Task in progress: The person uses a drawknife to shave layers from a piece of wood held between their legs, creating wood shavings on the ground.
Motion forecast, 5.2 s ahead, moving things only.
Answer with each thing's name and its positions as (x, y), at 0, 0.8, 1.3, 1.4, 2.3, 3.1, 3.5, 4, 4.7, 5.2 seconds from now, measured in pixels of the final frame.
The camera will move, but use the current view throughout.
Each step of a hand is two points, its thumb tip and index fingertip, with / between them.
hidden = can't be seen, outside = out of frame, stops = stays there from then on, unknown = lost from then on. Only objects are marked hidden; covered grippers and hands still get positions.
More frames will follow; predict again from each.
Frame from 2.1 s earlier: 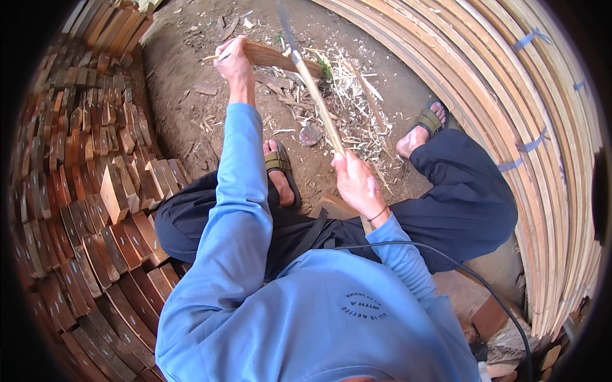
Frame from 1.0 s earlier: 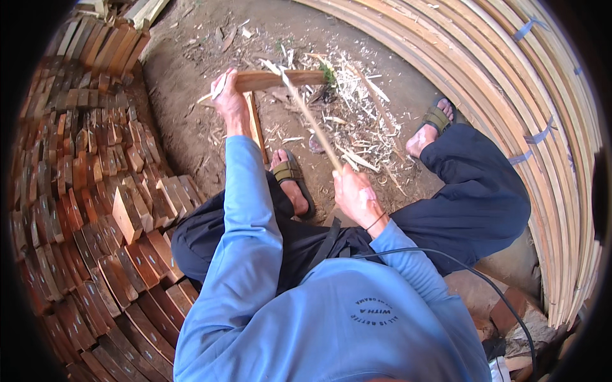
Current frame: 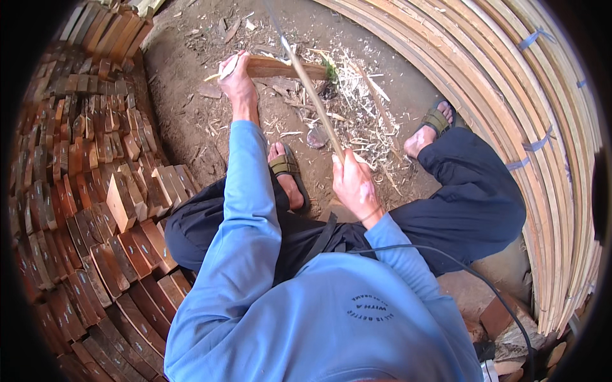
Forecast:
long wooden-handled knife: (313, 95) (310, 101) (311, 114) (313, 98) (312, 105) (313, 106) (312, 112) (325, 90) (315, 91) (311, 106)
right hand: (336, 162)/(344, 162) (330, 165)/(338, 167) (334, 166)/(342, 166) (333, 164)/(340, 165) (337, 165)/(343, 167) (337, 158)/(344, 152) (338, 162)/(345, 156) (339, 151)/(347, 150) (336, 150)/(343, 148) (337, 154)/(344, 153)

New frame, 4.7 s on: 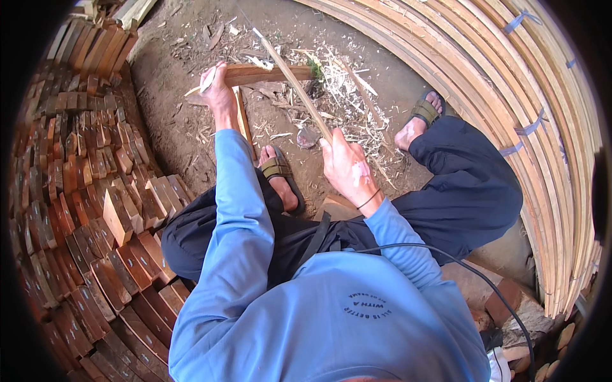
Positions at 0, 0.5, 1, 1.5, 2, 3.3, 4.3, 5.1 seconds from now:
long wooden-handled knife: (300, 92) (297, 106) (304, 112) (310, 80) (298, 107) (299, 106) (300, 104) (304, 95)
left hand: (222, 66)/(216, 65) (221, 64)/(216, 64) (228, 61)/(224, 59) (227, 64)/(222, 63) (226, 59)/(223, 58) (226, 62)/(219, 61) (223, 59)/(221, 59) (229, 58)/(226, 57)
right hand: (325, 149)/(333, 146) (327, 153)/(334, 152) (327, 159)/(336, 159) (329, 140)/(337, 142) (323, 151)/(331, 151) (323, 150)/(332, 157) (323, 146)/(332, 150) (322, 141)/(330, 150)

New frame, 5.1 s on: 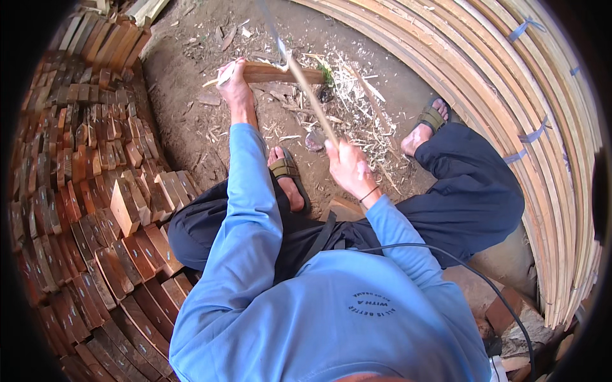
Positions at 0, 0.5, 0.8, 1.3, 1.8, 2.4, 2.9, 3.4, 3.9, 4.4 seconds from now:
long wooden-handled knife: (313, 99) (312, 94) (312, 92) (308, 111) (321, 87) (315, 93) (309, 116) (309, 100) (309, 118) (308, 104)
right hand: (329, 144)/(336, 153) (332, 143)/(338, 153) (331, 139)/(339, 151) (327, 154)/(337, 166) (329, 143)/(335, 152) (331, 144)/(339, 155) (324, 161)/(334, 171) (325, 156)/(332, 161) (329, 164)/(336, 172) (330, 154)/(338, 164)

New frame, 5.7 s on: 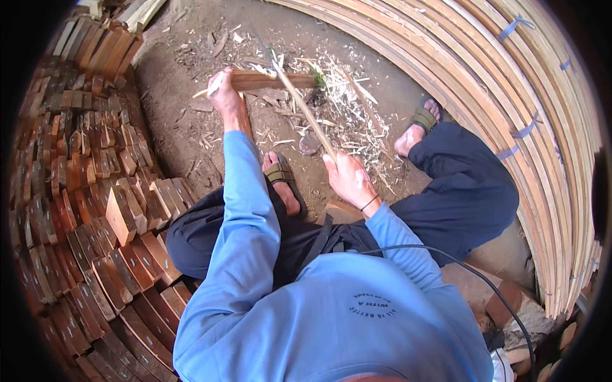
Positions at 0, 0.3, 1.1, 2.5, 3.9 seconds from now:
long wooden-handled knife: (304, 108) (305, 115) (301, 119) (303, 117) (305, 123)
right hand: (327, 159)/(334, 165) (328, 163)/(335, 170) (323, 162)/(329, 174) (323, 169)/(332, 181) (324, 167)/(334, 180)

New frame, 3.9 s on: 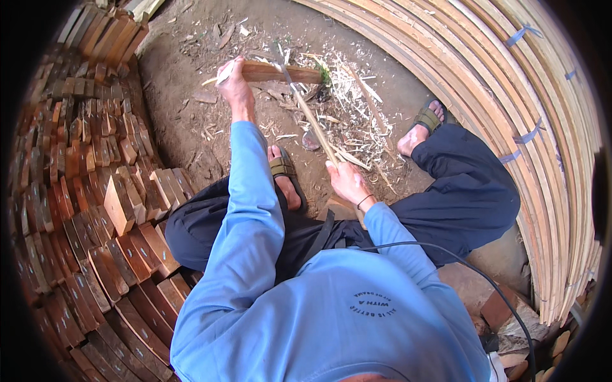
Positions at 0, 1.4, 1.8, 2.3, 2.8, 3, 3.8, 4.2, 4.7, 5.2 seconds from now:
long wooden-handled knife: (310, 117) (308, 99) (312, 116) (312, 95) (310, 97) (308, 111) (315, 102) (306, 114) (310, 106) (380, 106)
left hand: (238, 59)/(235, 60) (239, 59)/(237, 59) (239, 59)/(236, 60) (237, 63)/(231, 63) (240, 58)/(238, 57) (236, 60)/(233, 60) (241, 58)/(238, 58) (235, 59)/(231, 59) (237, 59)/(233, 60) (229, 71)/(223, 71)
right hand: (328, 162)/(337, 176) (328, 152)/(334, 162) (329, 156)/(337, 165) (331, 149)/(336, 160) (330, 149)/(336, 160) (329, 151)/(339, 160) (327, 151)/(334, 164) (330, 159)/(336, 167) (325, 150)/(334, 156) (383, 150)/(387, 163)

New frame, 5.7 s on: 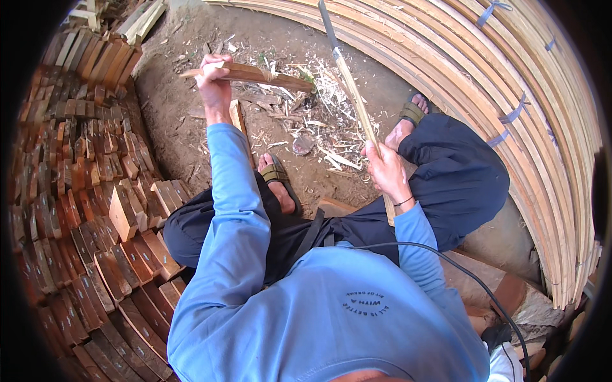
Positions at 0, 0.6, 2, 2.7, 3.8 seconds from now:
short brown wooden plank: (256, 75) (234, 54) (262, 54) (283, 56) (294, 63)
long wooden-handled knife: (361, 107) (348, 84) (325, 38) (316, 29) (321, 48)
left hand: (222, 71)/(215, 64) (131, 71)/(142, 69) (212, 14)/(235, 17) (234, 8)/(264, 18) (254, 18)/(279, 32)
right hand: (370, 145)/(368, 156) (370, 146)/(368, 152) (298, 90)/(303, 92) (288, 79)/(300, 86) (301, 88)/(308, 89)

